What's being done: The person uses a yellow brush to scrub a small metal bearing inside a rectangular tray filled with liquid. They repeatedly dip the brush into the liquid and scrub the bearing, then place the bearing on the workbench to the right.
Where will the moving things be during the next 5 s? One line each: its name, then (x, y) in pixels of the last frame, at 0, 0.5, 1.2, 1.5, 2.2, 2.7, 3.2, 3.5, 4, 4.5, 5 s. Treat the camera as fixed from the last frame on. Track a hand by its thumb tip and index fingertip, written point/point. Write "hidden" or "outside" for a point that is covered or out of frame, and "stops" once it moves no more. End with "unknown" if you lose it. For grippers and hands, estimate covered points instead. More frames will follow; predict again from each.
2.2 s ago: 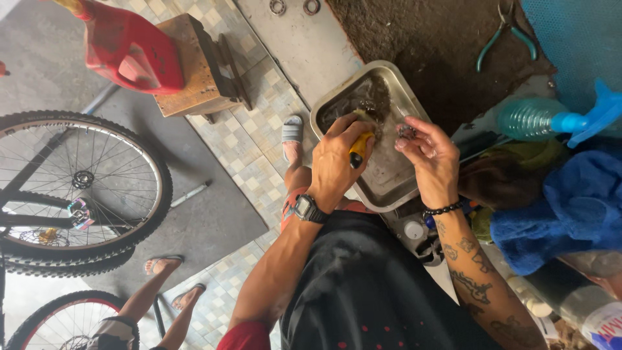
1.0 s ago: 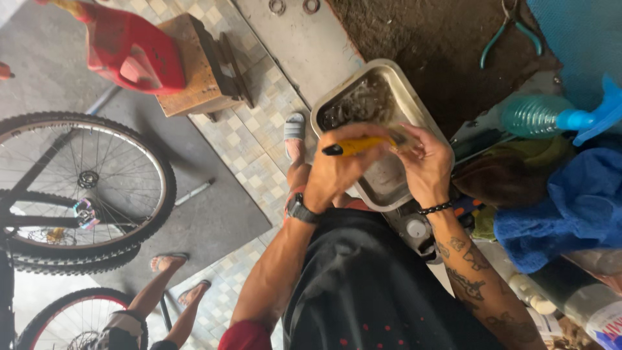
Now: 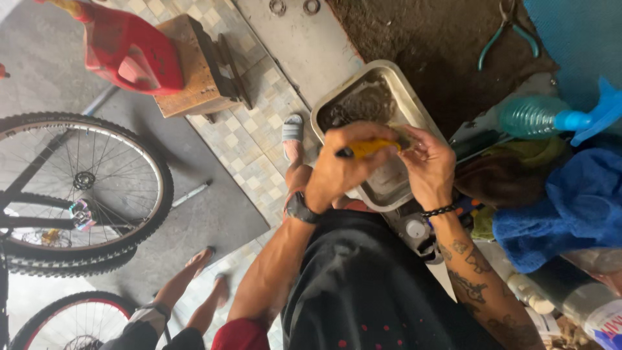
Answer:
yellow brush: (370, 148) (375, 145) (361, 142) (380, 159) (366, 146) (375, 152) (367, 148) (366, 145) (366, 149) (369, 147) (355, 143)
small metal bearing: (403, 144) (405, 139) (408, 131) (407, 134) (404, 142) (405, 145) (407, 147) (403, 142) (404, 136) stops
left hand: (381, 145)/(383, 131) (390, 145)/(391, 130) (373, 135)/(372, 121) (396, 153)/(396, 135) (388, 153)/(392, 136) (390, 149)/(392, 132) (389, 152)/(392, 138) (388, 153)/(392, 138) (380, 148)/(383, 132) (386, 146)/(384, 131) (372, 137)/(369, 123)
right hand: (396, 147)/(402, 126) (397, 146)/(409, 127) (409, 140)/(413, 123) (401, 149)/(411, 124) (399, 149)/(407, 127) (402, 150)/(408, 129) (401, 152)/(407, 130) (400, 153)/(407, 132) (398, 148)/(407, 129) (396, 148)/(407, 129) (401, 144)/(410, 124)

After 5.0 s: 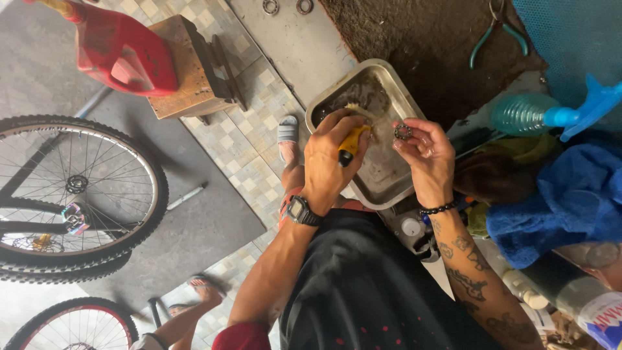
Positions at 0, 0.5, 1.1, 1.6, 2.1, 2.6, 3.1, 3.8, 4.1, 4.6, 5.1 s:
yellow brush: (351, 142) (353, 145) (364, 148) (357, 139) (351, 134) (364, 148) (376, 158) (354, 140) (351, 143) (347, 141) (340, 140)
left hand: (367, 136)/(364, 122) (382, 150)/(383, 133) (384, 149)/(385, 133) (381, 146)/(385, 129) (367, 129)/(365, 116) (383, 149)/(384, 133) (387, 150)/(393, 134) (376, 140)/(376, 127) (377, 141)/(374, 128) (370, 137)/(366, 122) (358, 135)/(354, 120)
right hand: (396, 143)/(405, 122) (390, 147)/(398, 123) (392, 144)/(400, 122) (395, 146)/(403, 123) (394, 146)/(405, 122) (394, 146)/(403, 123) (395, 149)/(402, 125) (395, 145)/(404, 125) (396, 147)/(408, 127) (404, 147)/(416, 127) (409, 144)/(418, 128)

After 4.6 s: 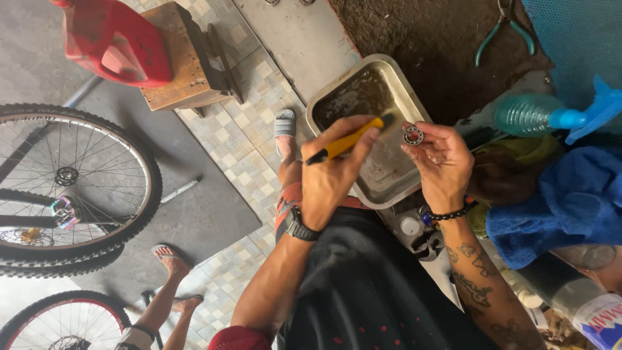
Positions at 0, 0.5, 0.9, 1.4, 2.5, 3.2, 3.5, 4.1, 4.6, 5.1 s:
yellow brush: (351, 140) (343, 138) (372, 164) (363, 147) (369, 161) (379, 171) (368, 154) (357, 145) (361, 164) (364, 148)
small metal bearing: (413, 135) (417, 137) (412, 137) (417, 125) hidden hidden (409, 134) (408, 131) (406, 123) (409, 124)
left hand: (375, 136)/(371, 121) (362, 134)/(358, 118) (385, 150)/(381, 131) (370, 147)/(372, 128) (386, 154)/(389, 134) (388, 163)/(392, 140) (385, 154)/(388, 135) (376, 142)/(373, 124) (380, 157)/(379, 128) (376, 144)/(377, 114)
right hand: (407, 147)/(420, 126) (413, 143)/(421, 127) (413, 137)/(415, 120) (420, 134)/(426, 114) (406, 146)/(415, 124) (402, 147)/(408, 125) (402, 146)/(410, 124) (405, 142)/(413, 121) (411, 127)/(420, 113) (410, 127)/(412, 112)

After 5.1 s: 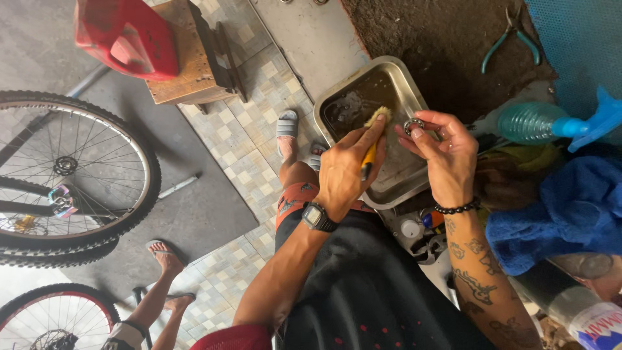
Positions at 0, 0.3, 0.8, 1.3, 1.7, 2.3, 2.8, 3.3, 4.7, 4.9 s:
yellow brush: (370, 148) (370, 164) (379, 161) (386, 168) (379, 170) (385, 171) (354, 164) (374, 174) (382, 169) (354, 167)
small metal bearing: (414, 126) (409, 127) (416, 124) (413, 129) (420, 131) (424, 134) (426, 123) (420, 123) hidden (419, 116)
left hand: (382, 145)/(385, 115) (389, 156)/(393, 125) (392, 161)/(391, 132) (392, 159)/(394, 131) (393, 164)/(394, 136) (398, 162)/(394, 133) (369, 158)/(363, 128) (391, 161)/(388, 133) (392, 157)/(387, 132) (368, 161)/(363, 135)
right hand: (415, 130)/(418, 115) (412, 131)/(420, 115) (416, 132)/(428, 118) (415, 135)/(425, 120) (420, 140)/(434, 123) (426, 137)/(444, 115) (426, 129)/(432, 111) (419, 126)/(432, 111) (422, 118)/(433, 103) (421, 119)/(424, 103)

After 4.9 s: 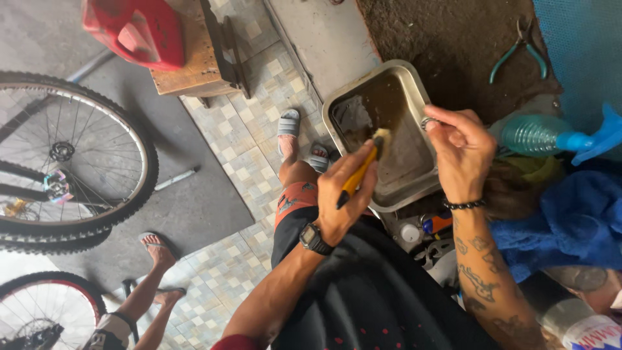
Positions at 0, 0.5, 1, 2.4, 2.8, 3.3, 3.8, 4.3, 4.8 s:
yellow brush: (362, 169) (343, 164) (337, 162) (328, 162) (327, 161) (330, 161) (329, 161) (326, 161) (330, 159)
small metal bearing: (428, 123) (404, 126) (383, 122) (382, 101) (384, 106) (385, 115) (382, 107) (396, 121) (396, 165)
left hand: (376, 164)/(373, 138) (358, 154)/(352, 131) (351, 152)/(343, 130) (345, 151)/(338, 131) stops
right hand: (429, 126)/(434, 111) (403, 126)/(421, 114) (384, 125)/(390, 110) (388, 114)/(385, 102) (383, 115)/(387, 100) (382, 118)/(388, 109) (384, 123)/(386, 108) (393, 135)/(400, 126) (394, 174)/(401, 168)

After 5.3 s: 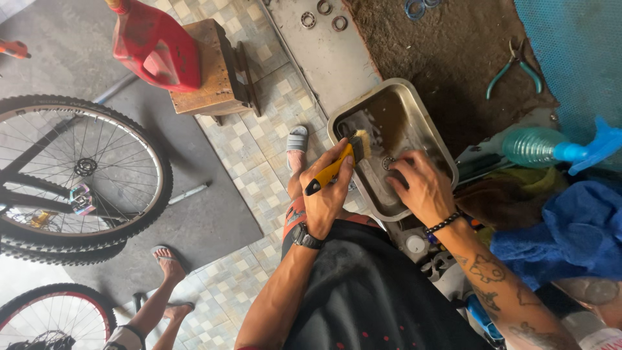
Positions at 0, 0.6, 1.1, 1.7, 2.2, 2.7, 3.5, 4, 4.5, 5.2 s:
yellow brush: (333, 168) (334, 166) (333, 168) (332, 167) (329, 170) (326, 176) (353, 132) (355, 133) (349, 136) (378, 160)
small metal bearing: (389, 162) (391, 172) (397, 159) (401, 157) outside (371, 1) hidden hidden (385, 6) (385, 6)
small metal bearing: (339, 23) (339, 23) (339, 23) (339, 23) (339, 23) (339, 23) (321, 10) (335, 34) (385, 167) (401, 150)
left hand: (349, 160)/(344, 140) (348, 159)/(343, 141) (347, 159)/(342, 140) (346, 158)/(340, 139) (345, 161)/(338, 142) (341, 168)/(336, 150) (362, 133)/(355, 116) (364, 135)/(358, 118) (358, 133)/(349, 122) (391, 163)/(393, 138)
right hand: (389, 179)/(395, 167) (388, 178)/(396, 171) (404, 176)/(402, 162) (401, 165)/(406, 153) (393, 17)/(396, 7) (383, 18)/(382, 8) (327, 26)/(328, 8) (343, 45)/(345, 32) (382, 156)/(386, 149) (401, 142)/(401, 129)

